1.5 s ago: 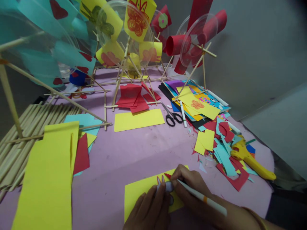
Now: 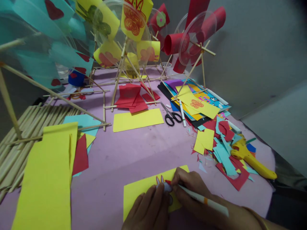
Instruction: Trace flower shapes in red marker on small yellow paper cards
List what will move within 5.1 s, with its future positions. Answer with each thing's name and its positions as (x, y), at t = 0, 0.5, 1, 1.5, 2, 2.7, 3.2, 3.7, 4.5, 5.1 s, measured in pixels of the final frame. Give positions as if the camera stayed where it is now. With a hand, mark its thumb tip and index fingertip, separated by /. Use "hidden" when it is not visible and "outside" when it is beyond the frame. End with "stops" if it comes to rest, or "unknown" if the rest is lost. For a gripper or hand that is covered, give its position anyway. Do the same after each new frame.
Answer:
white marker with red tip: (198, 197) (196, 199) (195, 198) (194, 196) (193, 196) (192, 194) (191, 195) (201, 200) (197, 200) (197, 199)
right hand: (176, 187)/(176, 190) (174, 189)/(174, 193) (173, 185)/(175, 190) (171, 184)/(176, 190) (171, 183)/(175, 189) (169, 184)/(171, 186) (169, 183)/(170, 187) (178, 189)/(180, 194) (177, 188)/(173, 192) (175, 188)/(175, 193)

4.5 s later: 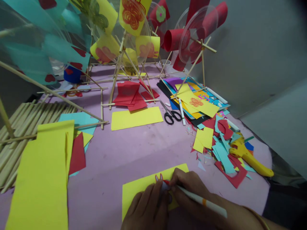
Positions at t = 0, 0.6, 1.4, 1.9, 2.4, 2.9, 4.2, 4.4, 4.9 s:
white marker with red tip: (196, 198) (196, 198) (196, 184) (189, 169) (188, 174) (187, 175) (187, 173) (187, 174) (190, 173)
right hand: (176, 186)/(173, 191) (174, 187)/(174, 192) (174, 182)/(175, 183) (170, 173)/(175, 181) (169, 178)/(174, 185) (168, 179)/(172, 185) (170, 177)/(175, 183) (171, 177)/(176, 183) (172, 177)/(177, 182)

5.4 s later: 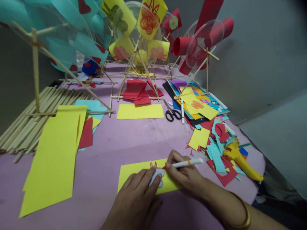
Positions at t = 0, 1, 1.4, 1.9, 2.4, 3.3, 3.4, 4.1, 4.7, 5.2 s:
white marker with red tip: (183, 164) (185, 168) (186, 171) (187, 175) (188, 181) (187, 181) (187, 181) (192, 184) (187, 184) (186, 184)
left hand: (154, 192)/(163, 178) (153, 194)/(163, 177) (152, 195)/(163, 177) (152, 195)/(163, 178) (154, 195)/(163, 177) (154, 179)/(163, 175) stops
right hand: (167, 165)/(171, 170) (169, 166)/(173, 173) (169, 168)/(173, 175) (170, 171)/(172, 179) (170, 175)/(172, 183) (169, 176)/(172, 183) (170, 175)/(173, 183) (170, 177)/(173, 185) (164, 180)/(168, 186) (164, 181)/(168, 186)

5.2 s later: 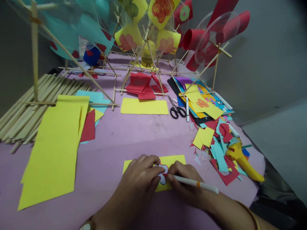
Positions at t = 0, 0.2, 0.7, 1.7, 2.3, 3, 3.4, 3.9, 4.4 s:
white marker with red tip: (191, 182) (191, 182) (192, 181) (195, 178) (196, 175) (197, 174) (196, 182) (193, 183) (193, 182)
right hand: (168, 178)/(172, 183) (168, 177)/(171, 182) (169, 177)/(173, 183) (174, 173)/(178, 181) (175, 170)/(179, 177) (175, 170)/(179, 177) (171, 177)/(175, 179) stops

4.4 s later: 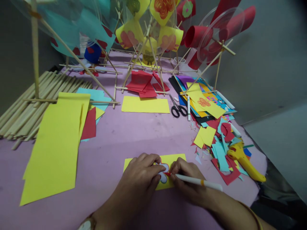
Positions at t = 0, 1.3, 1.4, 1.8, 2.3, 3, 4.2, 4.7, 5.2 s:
white marker with red tip: (194, 181) (197, 181) (196, 182) (194, 182) (194, 182) (195, 184) (195, 190) (197, 192) (198, 195)
right hand: (171, 175)/(174, 179) (173, 177)/(176, 180) (171, 177)/(175, 180) (171, 176)/(174, 180) (170, 176)/(173, 180) (173, 177)/(175, 181) (173, 181)/(177, 185) (175, 183)/(178, 188) (174, 185)/(178, 191)

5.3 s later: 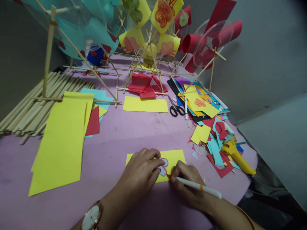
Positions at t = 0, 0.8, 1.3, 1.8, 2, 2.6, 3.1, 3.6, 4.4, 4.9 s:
white marker with red tip: (194, 185) (192, 190) (190, 188) (191, 188) (192, 188) (194, 186) (194, 182) (193, 189) (189, 190) (190, 190)
right hand: (173, 177)/(177, 183) (169, 181)/(170, 184) (170, 179)/(171, 184) (172, 179)/(173, 183) (172, 179)/(174, 185) (173, 179)/(176, 184) (174, 177)/(179, 183) (169, 179)/(173, 185) (168, 179)/(170, 185) (168, 179)/(170, 184)

